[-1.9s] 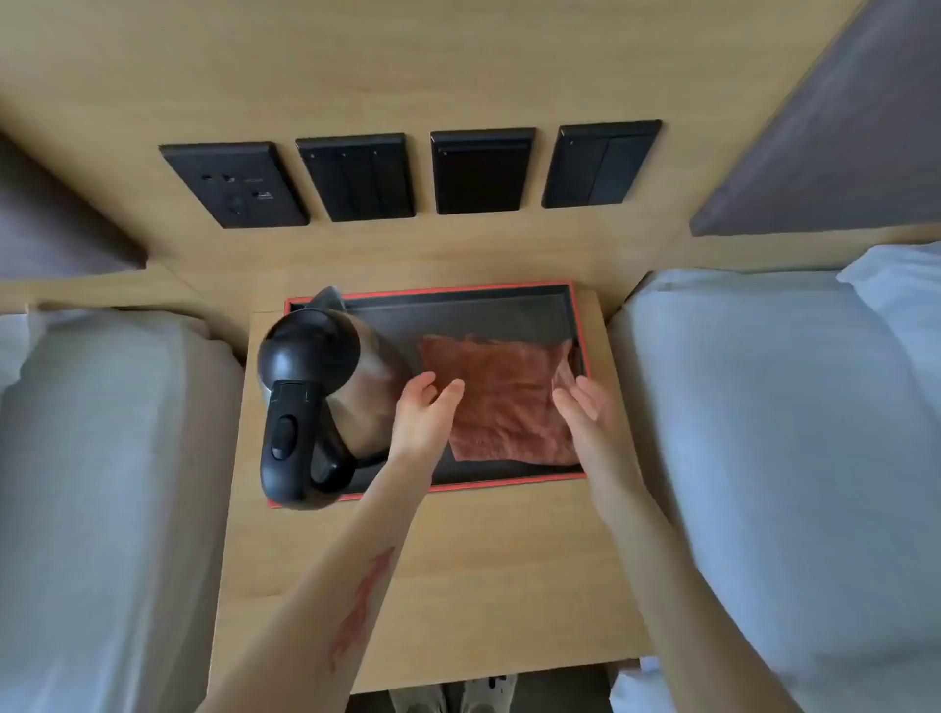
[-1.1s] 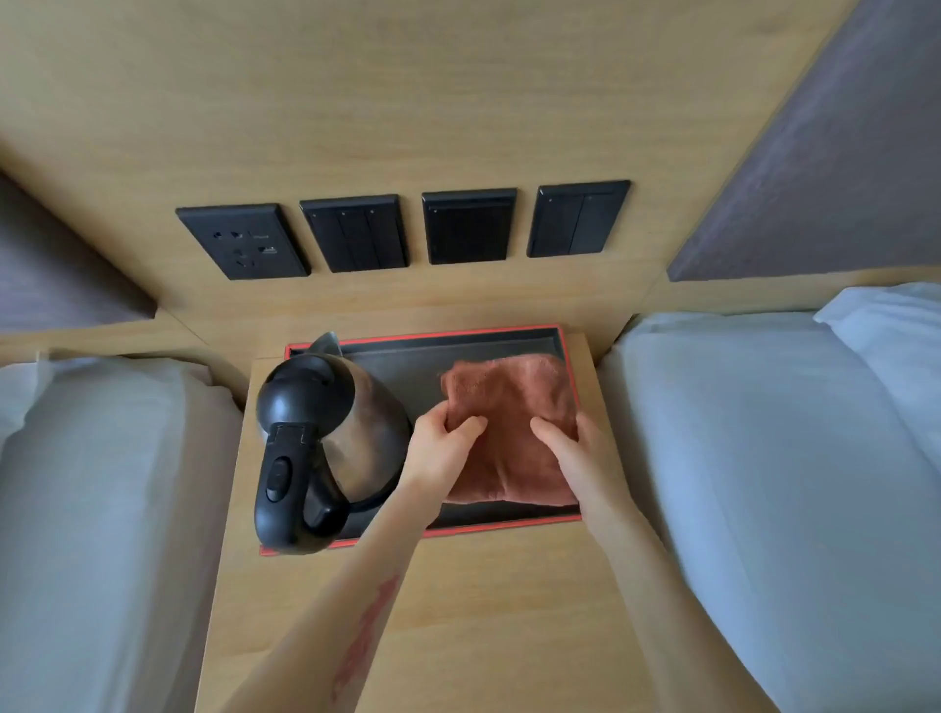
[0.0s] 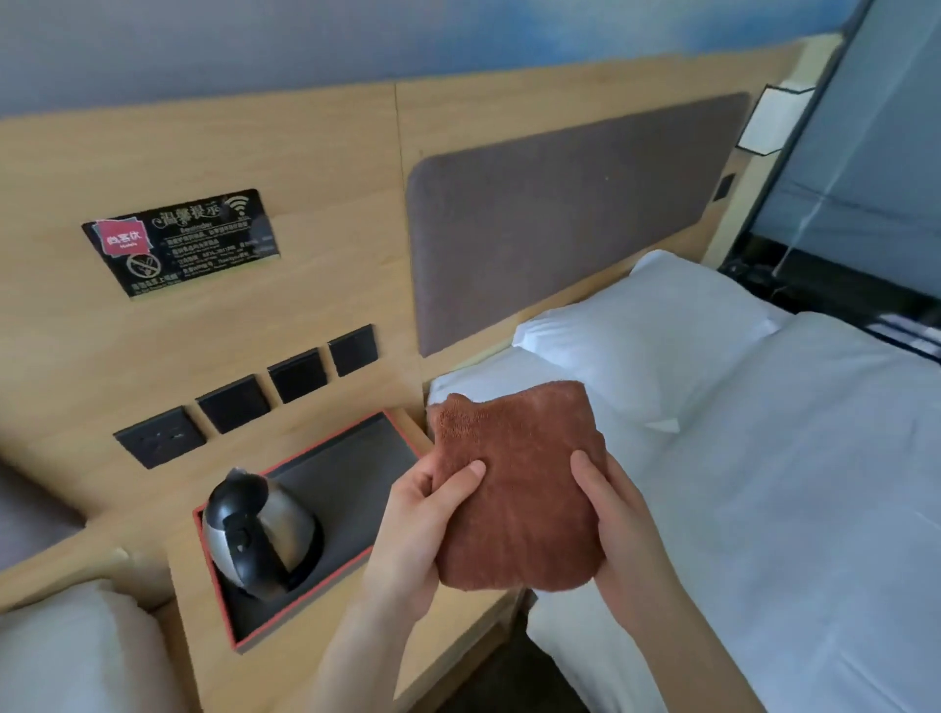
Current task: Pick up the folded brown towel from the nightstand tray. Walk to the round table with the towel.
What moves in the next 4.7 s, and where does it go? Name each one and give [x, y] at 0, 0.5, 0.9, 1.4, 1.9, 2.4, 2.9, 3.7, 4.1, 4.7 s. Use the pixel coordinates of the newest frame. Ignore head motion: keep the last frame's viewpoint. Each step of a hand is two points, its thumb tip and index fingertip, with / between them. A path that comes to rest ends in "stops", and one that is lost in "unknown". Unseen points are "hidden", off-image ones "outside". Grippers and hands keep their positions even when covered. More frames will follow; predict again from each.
brown towel: [519, 488] outside outside hidden hidden hidden hidden hidden hidden hidden
left hand: [485, 460]/[494, 452] [783, 685]/[763, 638] outside unknown
right hand: [567, 445]/[553, 429] outside/[907, 712] outside unknown

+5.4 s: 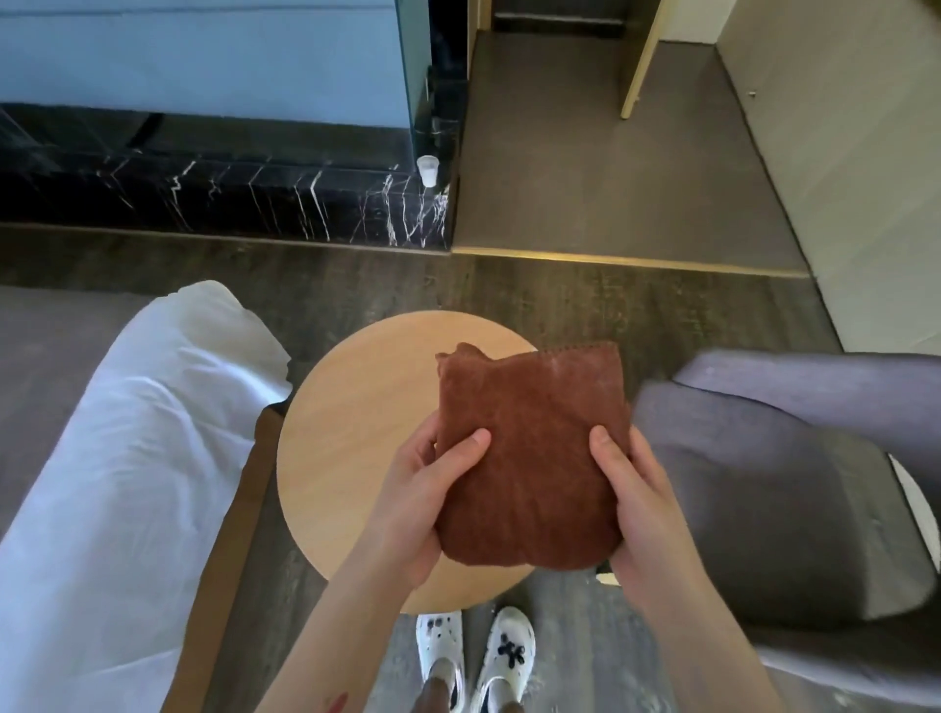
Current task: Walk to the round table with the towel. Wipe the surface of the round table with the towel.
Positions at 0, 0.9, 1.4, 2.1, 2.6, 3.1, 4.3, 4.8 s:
brown towel: [531, 457] [494, 485] [523, 488] [546, 498] [500, 461] [559, 456] [527, 414] [584, 421]
left hand: [495, 433]/[500, 404] [487, 500]/[494, 480] [464, 489]/[461, 464] [462, 490]/[457, 462] [464, 490]/[457, 464] [466, 486]/[456, 463] [503, 431]/[497, 413] [499, 432]/[494, 411]
right hand: [589, 430]/[579, 400] [488, 492]/[501, 476] [519, 490]/[533, 481] [564, 507]/[566, 485] [512, 469]/[515, 445] [576, 457]/[575, 441] [543, 423]/[537, 398] [600, 422]/[604, 404]

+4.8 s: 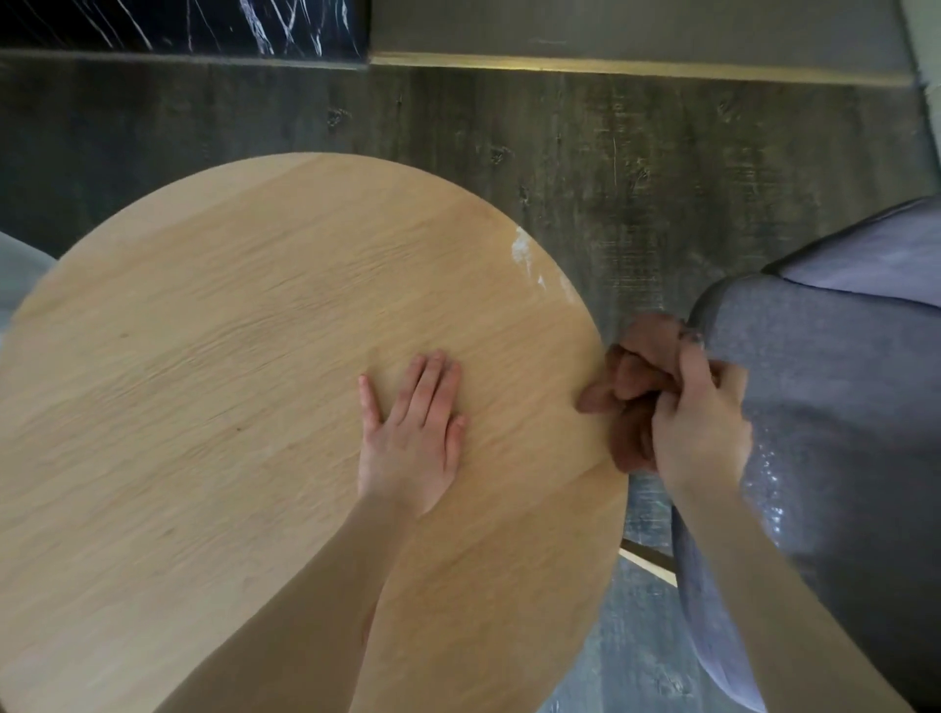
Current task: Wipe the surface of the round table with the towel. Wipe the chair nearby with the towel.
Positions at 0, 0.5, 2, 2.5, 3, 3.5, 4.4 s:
brown towel: [635, 382] [450, 243] [622, 474] [645, 577] [643, 572] [618, 568] [824, 580]
left hand: [454, 414]/[442, 366] [450, 403]/[442, 367] [456, 408]/[449, 349] [452, 407]/[446, 353] [443, 445]/[433, 384] [565, 550]/[611, 585] [850, 614]/[768, 536]
right hand: [676, 389]/[681, 343] [483, 227]/[471, 200] [666, 497]/[664, 448] [687, 617]/[681, 570] [680, 593]/[691, 544] [649, 589]/[688, 523] outside

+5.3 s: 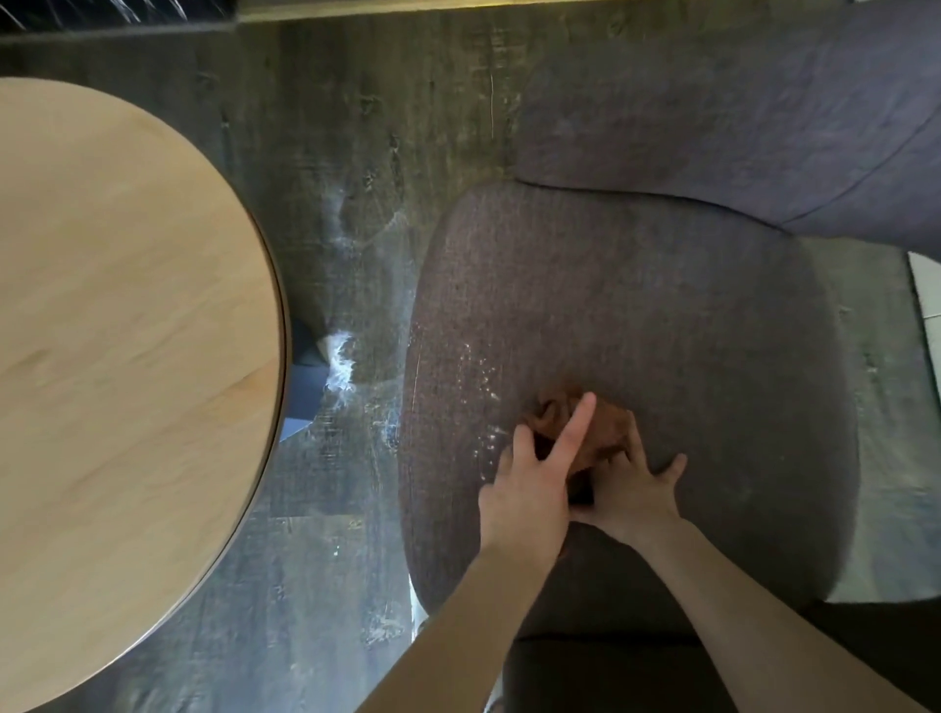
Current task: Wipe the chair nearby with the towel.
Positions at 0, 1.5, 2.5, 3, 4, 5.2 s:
brown towel: [581, 431] [369, 302] [523, 390] [456, 350] [390, 442] [512, 308]
left hand: [563, 471]/[577, 393] [379, 333]/[359, 264] [500, 431]/[531, 348] [428, 378]/[421, 299] [424, 423]/[440, 393] [493, 323]/[510, 271]

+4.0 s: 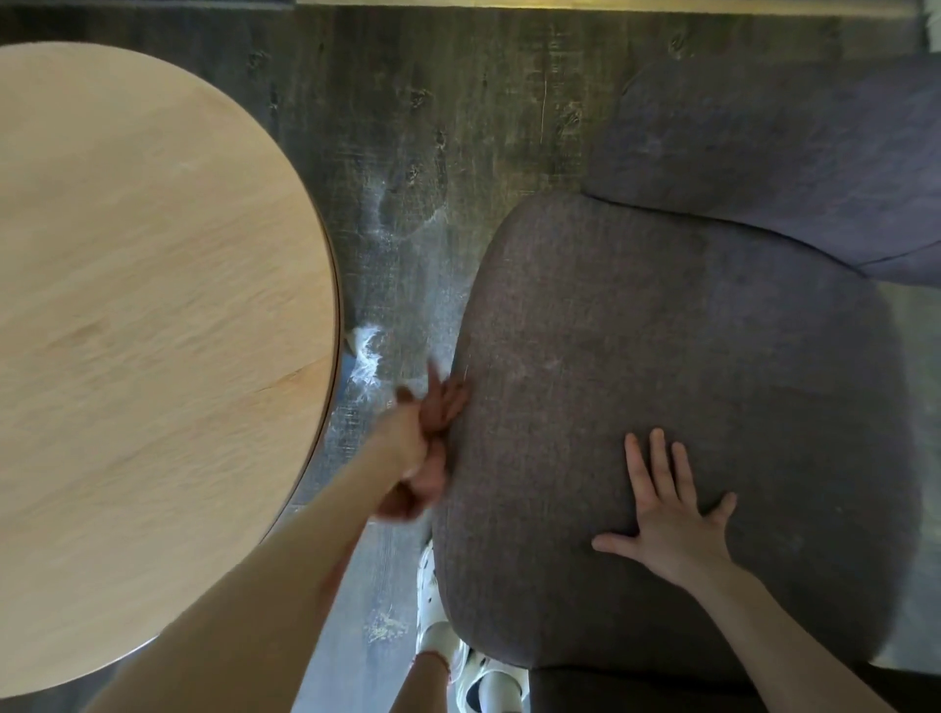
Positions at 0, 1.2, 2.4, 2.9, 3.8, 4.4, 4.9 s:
brown towel: [426, 448] [570, 325] [544, 504] [564, 456] outside outside outside
left hand: [463, 432]/[480, 402] [550, 339]/[571, 286] [514, 566]/[538, 543] [580, 470]/[593, 426] outside outside outside
right hand: [586, 540]/[636, 435] [585, 540]/[636, 435] [588, 537]/[639, 433] [563, 515]/[588, 424] outside outside outside

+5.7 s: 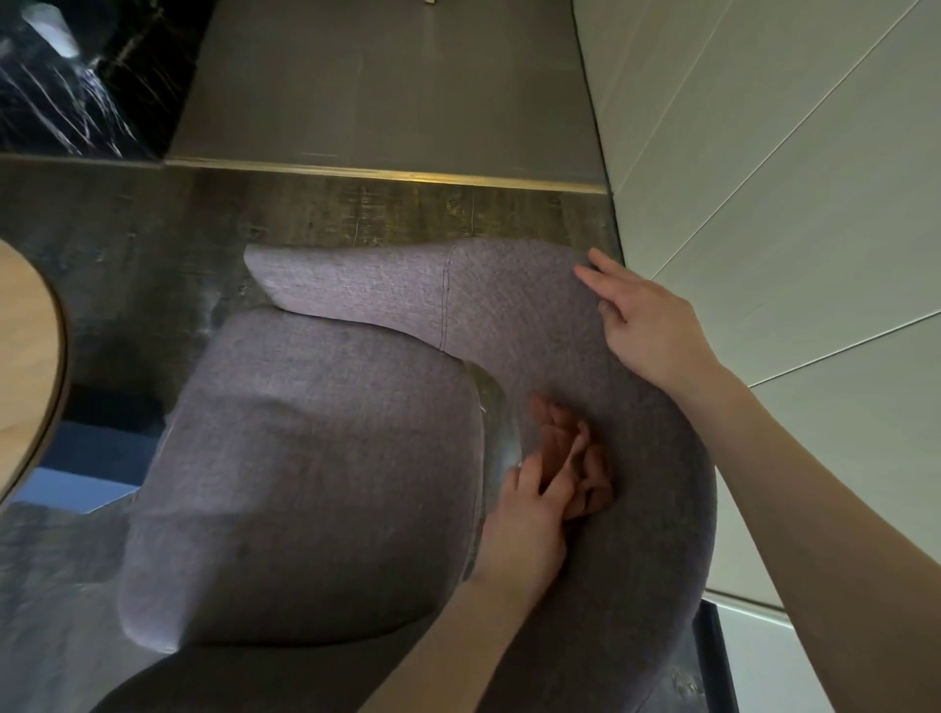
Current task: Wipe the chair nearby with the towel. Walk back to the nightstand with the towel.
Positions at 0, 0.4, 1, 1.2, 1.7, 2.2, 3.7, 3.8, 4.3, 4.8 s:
brown towel: [570, 459] [532, 431] [489, 456] [603, 446] [486, 469] [475, 560] hidden hidden hidden hidden
left hand: [546, 505]/[578, 443] [508, 469]/[520, 401] [471, 487]/[485, 427] [580, 492]/[604, 426] [482, 497]/[480, 448] [469, 572]/[476, 545] unknown

